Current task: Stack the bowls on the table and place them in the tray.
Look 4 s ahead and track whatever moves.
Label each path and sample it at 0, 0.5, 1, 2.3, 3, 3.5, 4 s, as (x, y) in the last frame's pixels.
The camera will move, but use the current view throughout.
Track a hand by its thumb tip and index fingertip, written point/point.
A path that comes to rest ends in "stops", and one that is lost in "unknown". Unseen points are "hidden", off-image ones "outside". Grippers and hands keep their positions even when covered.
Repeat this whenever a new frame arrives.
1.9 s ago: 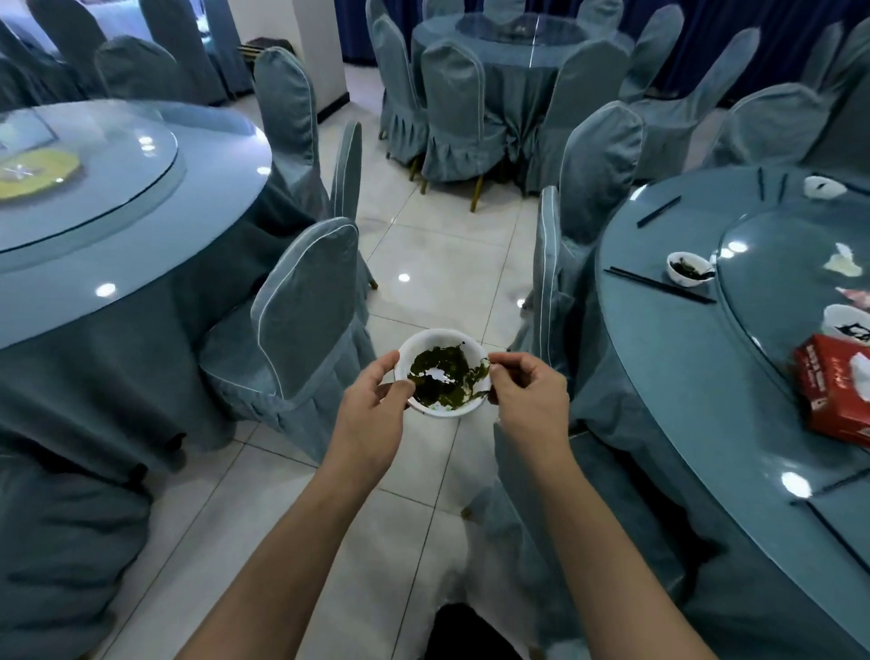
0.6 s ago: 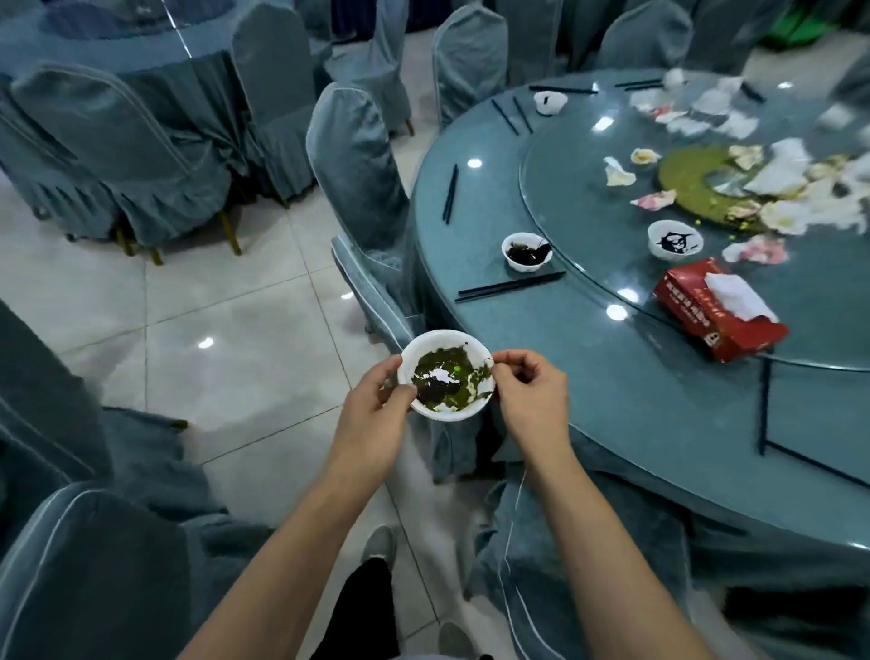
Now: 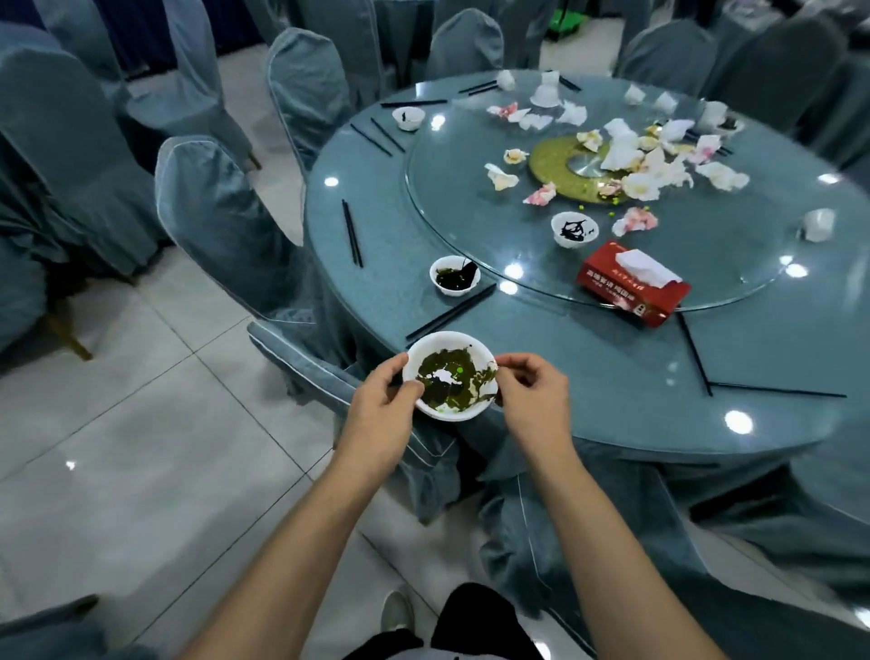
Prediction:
white bowl with green leafy scraps: (450, 376) (474, 333) (506, 287) (523, 297) (522, 298) stops
white bowl with dark sauce streaks: (574, 230) (574, 230) (574, 230) (574, 230) (574, 229) (552, 243) (523, 283)
left hand: (414, 385)/(413, 358) (447, 331)/(451, 312) (486, 287)/(488, 274) (498, 301)/(504, 288) (496, 302)/(502, 291) (498, 300)/(503, 291) (502, 298)/(503, 288)
right hand: (497, 372)/(492, 365) (515, 333)/(509, 325) (540, 292)/(531, 284) (559, 258)/(562, 255) (567, 239)/(574, 243) (566, 256)/(566, 253) (548, 284)/(547, 273)

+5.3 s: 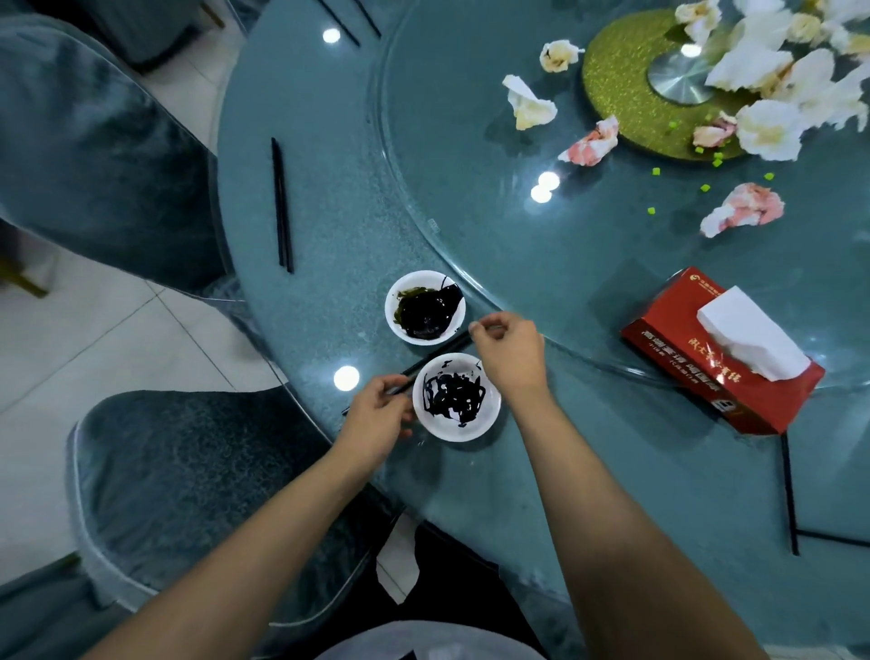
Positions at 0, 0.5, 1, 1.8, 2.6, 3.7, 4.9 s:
white bowl with thick dark sauce: (424, 308) (425, 305) (447, 342) (456, 396) (326, 377) outside outside
left hand: (411, 394)/(411, 383) (403, 395)/(404, 382) (406, 392)/(407, 378) (423, 407)/(417, 369) (250, 408)/(265, 379) outside outside
right hand: (474, 324)/(476, 327) (460, 322)/(458, 315) (491, 351)/(482, 333) (489, 386)/(484, 369) (374, 355)/(346, 343) outside outside

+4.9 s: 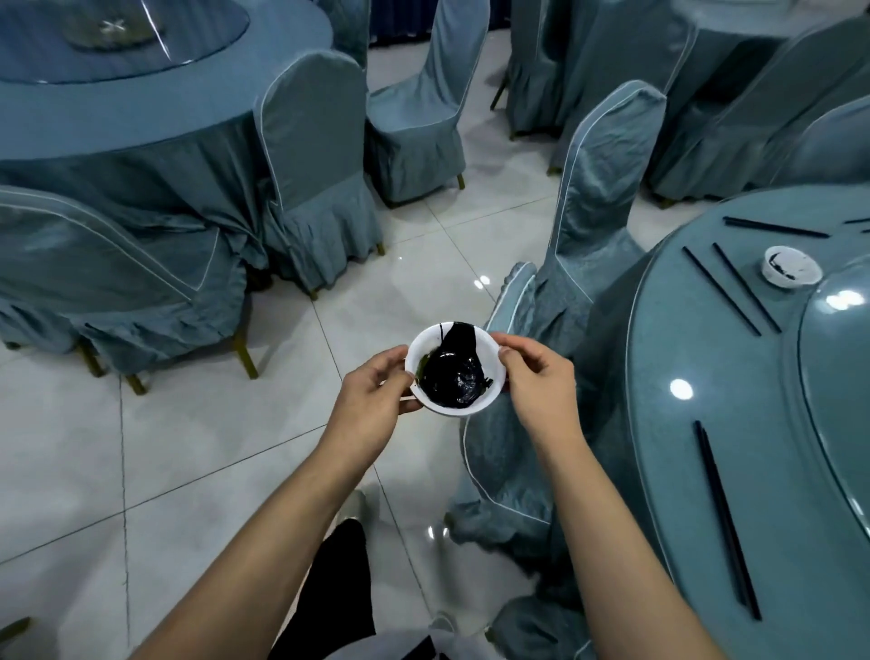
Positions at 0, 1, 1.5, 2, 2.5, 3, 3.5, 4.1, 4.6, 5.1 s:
white bowl with thick dark sauce: (455, 369) (428, 215) (506, 167) (573, 162) (623, 144) (651, 146) (695, 159) (729, 193) (726, 212) (722, 217)
left hand: (404, 379)/(417, 354) (390, 207)/(407, 199) (476, 153)/(492, 150) (545, 148)/(562, 149) (603, 126)/(617, 130) (636, 128)/(650, 133) (680, 141)/(695, 141) (715, 174)/(724, 179) (712, 194)/(717, 202) (708, 200)/(716, 205)
right hand: (504, 356)/(489, 341) (468, 218)/(462, 205) (541, 172)/(537, 158) (603, 173)/(601, 158) (648, 155)/(650, 147) (672, 160)/(679, 152) (720, 175)/(726, 169) (751, 209)/(750, 208) (743, 225)/(743, 226) (760, 248)/(759, 245)

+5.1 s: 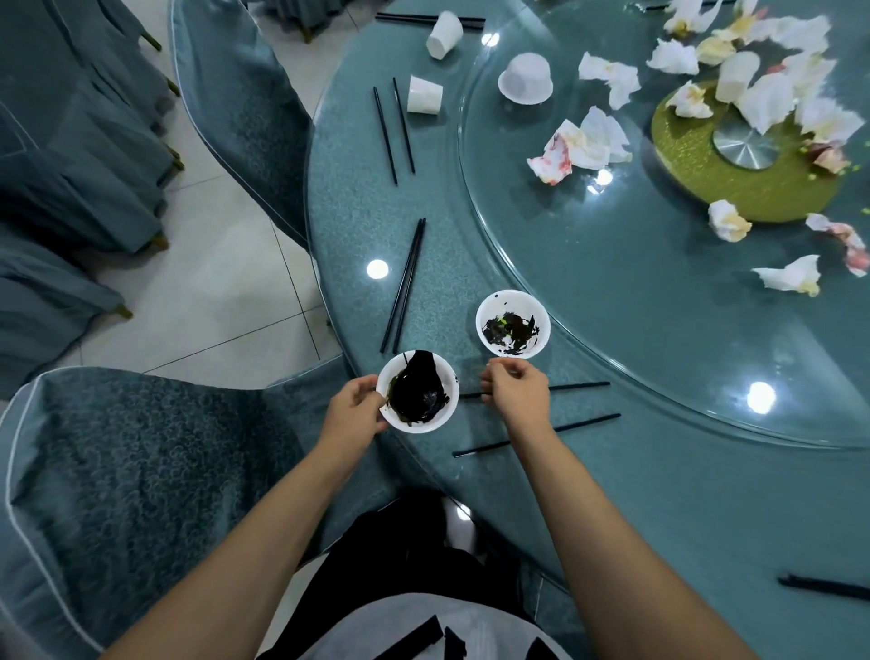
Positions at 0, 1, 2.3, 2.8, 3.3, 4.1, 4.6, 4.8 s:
white bowl with dark scraps and a green bit: (513, 324) (433, 353) (336, 389) (144, 418) outside outside outside outside
left hand: (378, 403)/(384, 386) (379, 401)/(385, 385) (280, 428)/(288, 397) (13, 498)/(29, 450) outside outside outside outside
right hand: (493, 367)/(490, 368) (472, 364)/(472, 361) (378, 370)/(363, 360) (185, 394)/(149, 383) outside outside outside outside

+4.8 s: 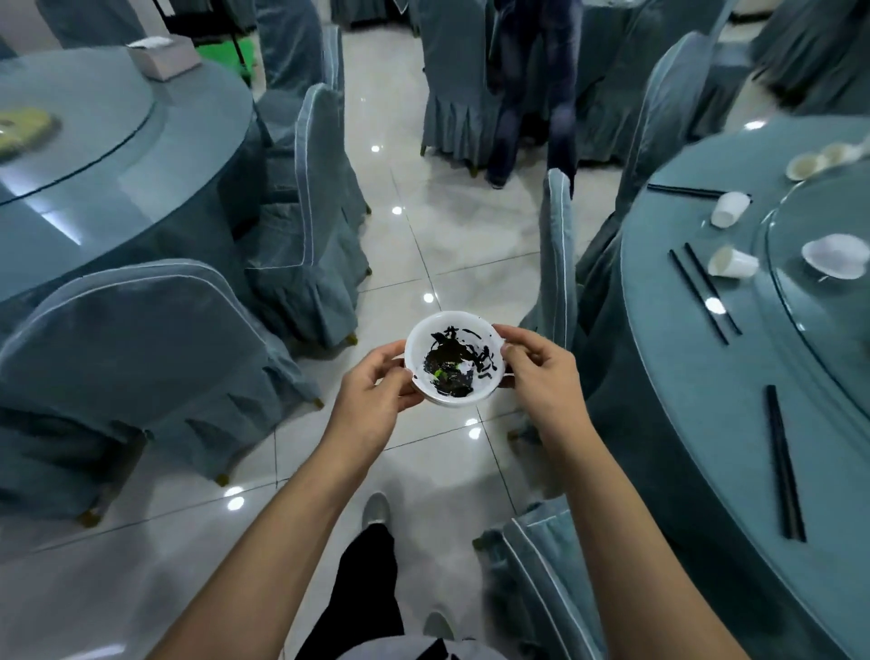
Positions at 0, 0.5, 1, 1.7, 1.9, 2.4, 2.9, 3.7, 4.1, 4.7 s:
white bowl with dark scraps and a green bit: (454, 358) (498, 246) (523, 190) (603, 139) (619, 136) (661, 139) (673, 142) (680, 188) (693, 203) (698, 208)
left hand: (405, 372)/(415, 344) (452, 243)/(468, 228) (485, 182)/(503, 173) (567, 128)/(583, 121) (587, 124)/(604, 119) (634, 123)/(652, 120) (656, 124)/(673, 124) (667, 175)/(681, 175) (678, 190)/(692, 188) (680, 193)/(693, 198)
right hand: (510, 347)/(494, 329) (543, 254)/(533, 232) (563, 202)/(557, 175) (637, 154)/(635, 134) (652, 152)/(651, 134) (686, 160)/(691, 141) (683, 167)/(694, 150) (689, 206)/(698, 196) (699, 218)/(710, 211) (749, 217)/(762, 217)

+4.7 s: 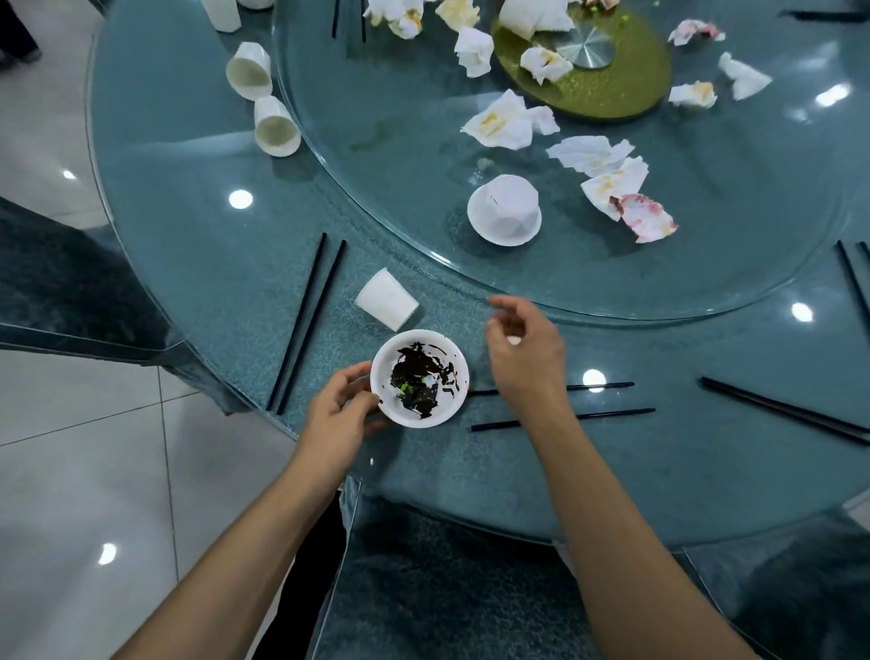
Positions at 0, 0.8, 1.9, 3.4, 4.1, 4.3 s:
white bowl with green and brown leftovers: (504, 210) (496, 220) (487, 251) (423, 382) (332, 385) (269, 377)
left hand: (376, 402)/(378, 371) (374, 400)/(381, 367) (378, 403)/(385, 371) (380, 408)/(377, 375) (253, 424)/(255, 381) (167, 417)/(173, 370)
right hand: (492, 324)/(489, 302) (487, 269)/(504, 218) (490, 279)/(504, 231) (463, 358)/(452, 346) (371, 359)/(354, 339) (302, 352)/(259, 338)

